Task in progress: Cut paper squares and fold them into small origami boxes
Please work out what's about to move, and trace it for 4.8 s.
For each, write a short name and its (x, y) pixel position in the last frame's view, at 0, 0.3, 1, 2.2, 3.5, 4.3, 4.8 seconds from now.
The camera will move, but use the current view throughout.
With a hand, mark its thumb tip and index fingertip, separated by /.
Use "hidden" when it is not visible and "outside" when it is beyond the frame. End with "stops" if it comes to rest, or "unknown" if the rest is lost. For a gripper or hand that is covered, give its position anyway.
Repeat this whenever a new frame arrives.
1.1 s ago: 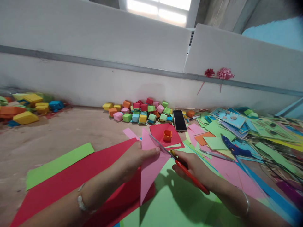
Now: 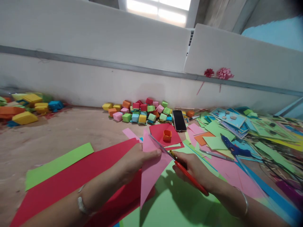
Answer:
pink paper square: (152, 163) (153, 165) (154, 166) (152, 172) (154, 174) (154, 173) (155, 159)
scissors with red and yellow handles: (174, 159) (174, 160) (174, 160) (174, 163) (173, 162) (177, 154) (208, 132)
left hand: (166, 151)/(165, 151) (167, 154)/(165, 153) (167, 153)/(165, 152) (168, 160)/(168, 159) (171, 159)/(168, 160) (171, 161)/(167, 160) (165, 146)/(161, 150)
right hand: (176, 167)/(169, 166) (176, 169)/(171, 168) (176, 170)/(169, 168) (174, 173)/(171, 171) (174, 169)/(167, 166) (175, 162)/(172, 161) (210, 132)/(213, 127)

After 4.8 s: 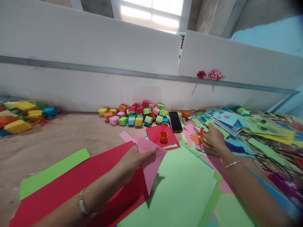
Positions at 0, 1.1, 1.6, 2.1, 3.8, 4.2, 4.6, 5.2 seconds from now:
pink paper square: (151, 160) (157, 174) (156, 165) (166, 142) (120, 127) (118, 126) (117, 127) (121, 130)
scissors with red and yellow handles: (203, 131) (207, 139) (207, 139) (207, 139) (217, 120) (199, 132) (168, 155) (167, 156)
left hand: (160, 147)/(157, 151) (171, 164)/(167, 169) (164, 157)/(162, 162) (167, 164)/(164, 165) (142, 134)/(141, 135) (139, 133)/(141, 133) (140, 135)/(140, 135) (143, 138)/(143, 138)
right hand: (205, 132)/(208, 126) (169, 153)/(171, 159) (166, 158)/(168, 164) (175, 142)/(176, 145) (220, 123)/(217, 117) (186, 139)/(181, 126) (160, 170)/(161, 150) (162, 169)/(163, 147)

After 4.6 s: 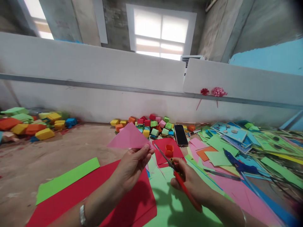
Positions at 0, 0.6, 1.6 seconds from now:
pink paper square: (129, 138) (132, 141) (136, 143)
left hand: (148, 147)/(148, 146) (150, 150)/(151, 150) (153, 155)/(154, 153)

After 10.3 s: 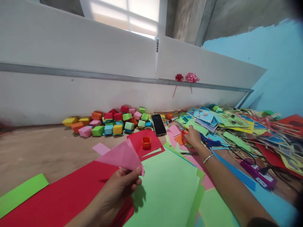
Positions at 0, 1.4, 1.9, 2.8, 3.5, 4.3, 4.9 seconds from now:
pink paper square: (123, 156) (142, 165) (138, 162) (114, 139) (119, 143) (121, 142) (133, 150)
left hand: (143, 168)/(138, 173) (140, 165)/(139, 165) (135, 168)/(138, 161) (114, 151)/(112, 143) (117, 152)/(117, 145) (118, 151)/(120, 143) (126, 159)/(129, 151)
right hand: (186, 134)/(188, 129) (155, 152)/(159, 156) (155, 156)/(147, 157) (149, 159)/(146, 160) (140, 165)/(140, 167) (163, 152)/(163, 148) (170, 141)/(161, 130)

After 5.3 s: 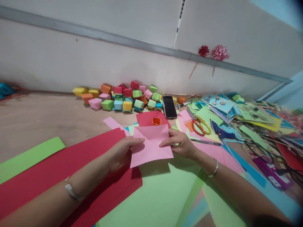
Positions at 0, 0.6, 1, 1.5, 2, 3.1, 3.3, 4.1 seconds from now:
pink paper square: (151, 144) (155, 139) (154, 143) (155, 145) (156, 150) (156, 155) (156, 155) (160, 154)
left hand: (146, 143)/(146, 137) (129, 122)/(135, 125) (147, 138)/(150, 138) (148, 145)/(150, 145) (151, 145)/(149, 151) (148, 148)/(150, 153) (149, 149)/(152, 154) (156, 157)/(160, 155)
right hand: (164, 145)/(160, 148) (168, 140)/(167, 140) (165, 139)/(170, 146) (166, 138)/(167, 126) (167, 138)/(166, 139) (165, 144)/(167, 147) (166, 144)/(169, 147) (164, 144)/(170, 145)

